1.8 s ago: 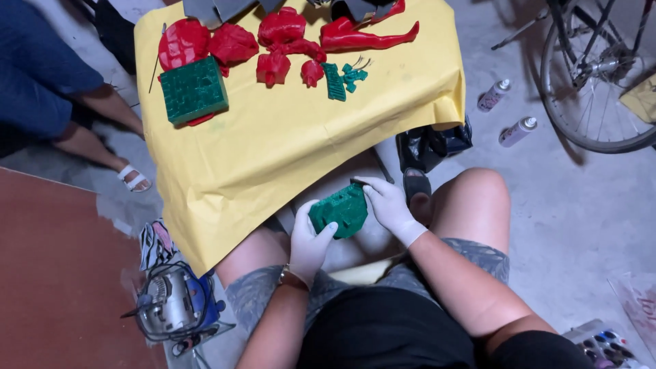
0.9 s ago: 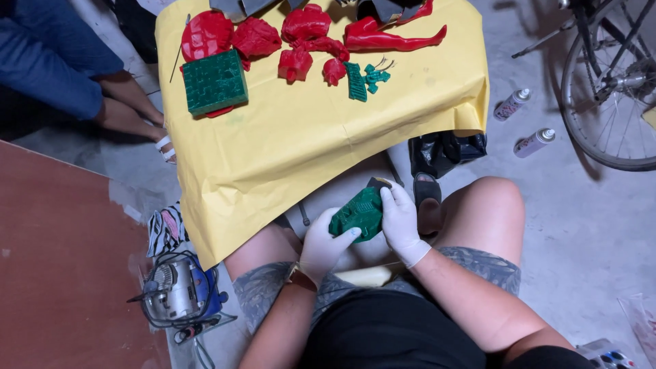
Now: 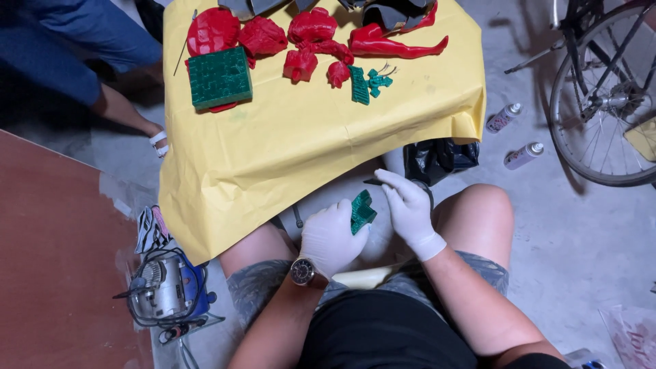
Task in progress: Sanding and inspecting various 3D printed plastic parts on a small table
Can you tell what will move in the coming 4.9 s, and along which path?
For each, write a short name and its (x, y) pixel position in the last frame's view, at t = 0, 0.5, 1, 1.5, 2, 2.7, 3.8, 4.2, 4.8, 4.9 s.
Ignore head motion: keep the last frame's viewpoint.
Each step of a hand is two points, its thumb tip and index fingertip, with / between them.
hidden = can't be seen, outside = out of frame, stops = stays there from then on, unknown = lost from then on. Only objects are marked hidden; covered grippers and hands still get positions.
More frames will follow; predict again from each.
small dark sandpaper piece: (373, 181) (361, 197) (361, 185) (356, 199) (376, 179) (376, 190) (354, 197) (383, 175) (350, 190) (360, 198)
left hand: (370, 226)/(348, 220) (364, 221)/(343, 215) (364, 222)/(343, 215) (364, 225)/(346, 215) (364, 227)/(343, 219) (360, 229)/(343, 217) (351, 229)/(343, 208) (356, 225)/(339, 207) (358, 226)/(342, 216) (360, 225)/(341, 217)
right hand: (382, 189)/(372, 180) (374, 200)/(362, 190) (371, 202)/(360, 190) (370, 201)/(359, 192) (383, 182)/(377, 174) (377, 186)/(371, 179) (368, 206)/(357, 200) (390, 175)/(385, 167) (359, 198)/(351, 190) (362, 196)/(354, 188)

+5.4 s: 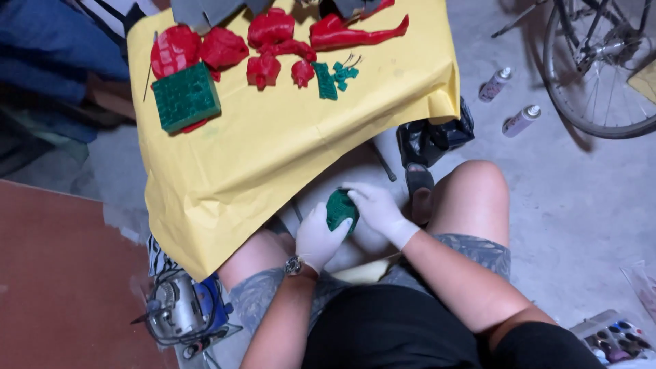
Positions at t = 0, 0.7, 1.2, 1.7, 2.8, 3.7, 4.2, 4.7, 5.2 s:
green octagonal 3D printed base: (341, 210) (339, 210) (340, 206) (337, 202) (331, 176) (331, 173) (331, 180) (331, 172) (336, 180)
small dark sandpaper piece: (343, 189) (346, 190) (342, 185) (337, 182) (329, 145) (344, 140) (347, 152) (366, 129) (363, 141)
left hand: (348, 217)/(329, 214) (346, 215)/(328, 211) (347, 218)/(329, 210) (349, 213)/(330, 208) (351, 185)/(327, 169) (341, 189)/(320, 171) (342, 191)/(320, 171) (344, 186)/(319, 167) (347, 195)/(323, 175)
right hand: (348, 189)/(341, 182) (349, 190)/(342, 183) (349, 188)/(339, 182) (350, 186)/(339, 179) (350, 151)/(333, 142) (347, 144)/(337, 139) (351, 148)/(339, 147) (374, 135)/(363, 123) (370, 140)/(360, 130)

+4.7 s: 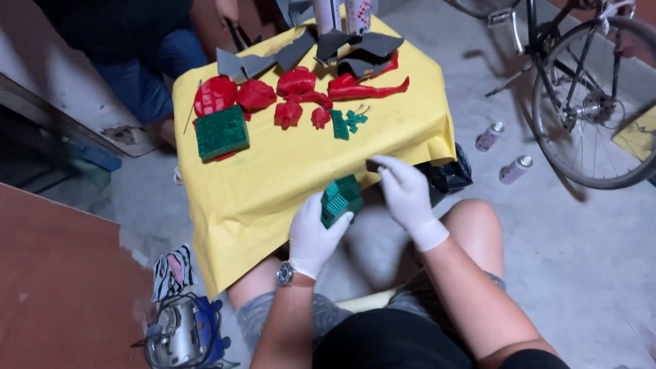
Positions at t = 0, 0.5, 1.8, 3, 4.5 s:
green octagonal 3D printed base: (341, 200) (345, 207) (351, 210) (354, 206) (348, 204)
small dark sandpaper piece: (373, 165) (370, 175) (364, 189) (364, 178) (380, 178)
left hand: (352, 213)/(331, 195) (355, 220)/(335, 202) (363, 221)/(343, 200) (364, 222)/(344, 207) (355, 217)/(340, 196)
right hand: (380, 170)/(371, 160) (376, 174)/(368, 165) (374, 182)/(362, 175) (376, 182)/(371, 172) (390, 176)/(388, 167)

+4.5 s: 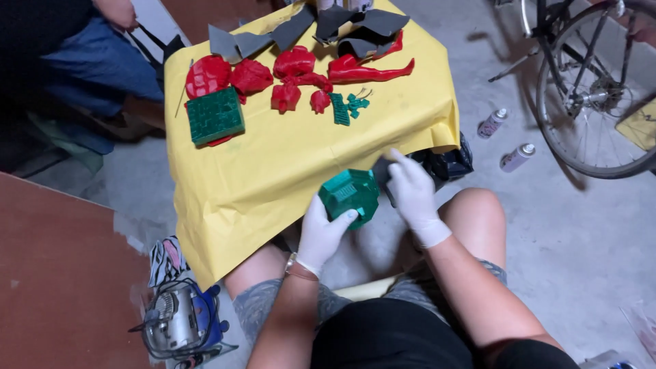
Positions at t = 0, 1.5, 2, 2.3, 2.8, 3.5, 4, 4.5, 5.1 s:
green octagonal 3D printed base: (348, 197) (348, 215) (339, 213) (338, 211) (320, 207) (322, 211) (323, 211) (323, 214) (329, 222)
small dark sandpaper piece: (381, 169) (364, 186) (359, 187) (356, 184) (376, 182) (349, 194) (355, 184) (338, 176) (348, 183)
left hand: (356, 210)/(341, 188) (338, 206)/(325, 182) (332, 205)/(319, 181) (330, 206)/(315, 181) (314, 211)/(294, 180) (315, 214)/(293, 184) (303, 204)/(304, 189) (304, 197)/(304, 213) (306, 194)/(311, 201)
right hand: (393, 167)/(391, 158) (375, 186)/(364, 177) (366, 188)/(356, 181) (364, 188)/(353, 182) (378, 182)/(369, 174) (364, 199)/(355, 196) (369, 195)/(355, 184) (365, 213)/(341, 205) (364, 184)/(351, 177)

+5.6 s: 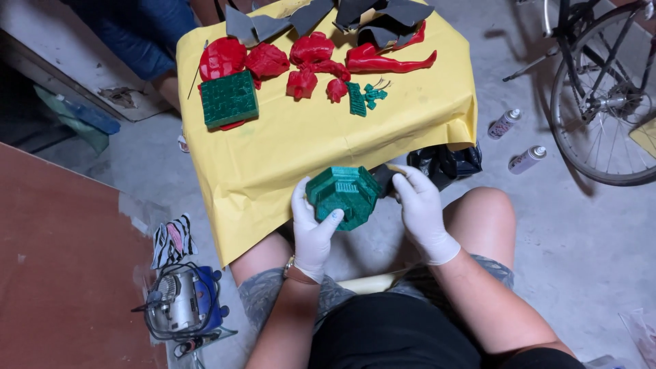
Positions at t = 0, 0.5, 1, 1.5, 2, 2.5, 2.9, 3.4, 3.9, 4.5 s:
green octagonal 3D printed base: (342, 197) (363, 209) (355, 213) (358, 214) (358, 212) (356, 215) (350, 202) (346, 209) stops
small dark sandpaper piece: (383, 178) (390, 177) (365, 187) (367, 184) (367, 184) (364, 186) (398, 164) (363, 179) (366, 176) (370, 184)
left hand: (340, 209)/(305, 178) (371, 227)/(345, 204) (362, 221)/(345, 208) (364, 226)/(344, 207) (365, 226)/(344, 208) (362, 225)/(343, 207) stops
right hand: (400, 173)/(393, 162) (389, 181)/(390, 162) (376, 200)/(365, 188) (378, 197)/(367, 183) (375, 198)/(364, 183) (373, 196)/(361, 183) (403, 174)/(398, 162) (375, 194)/(363, 182) (376, 195)/(365, 181) (383, 190)/(373, 178)

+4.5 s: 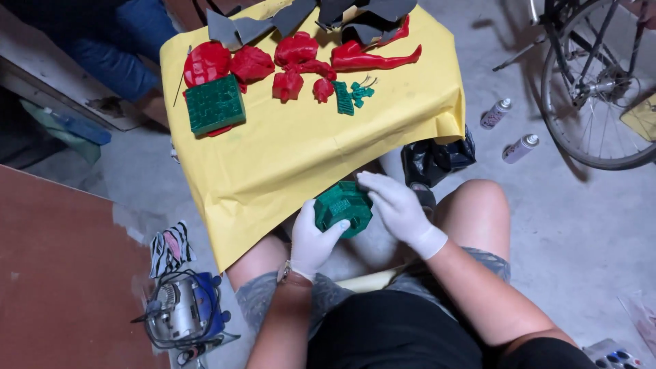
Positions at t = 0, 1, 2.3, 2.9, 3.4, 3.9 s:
small dark sandpaper piece: (361, 182) (364, 181) (355, 183) (368, 189) (376, 196) hidden
right hand: (375, 187)/(363, 176) (377, 187)/(366, 177) (369, 197)/(357, 187) (375, 192)/(363, 184) (382, 188)/(378, 181) (384, 187)/(375, 175)

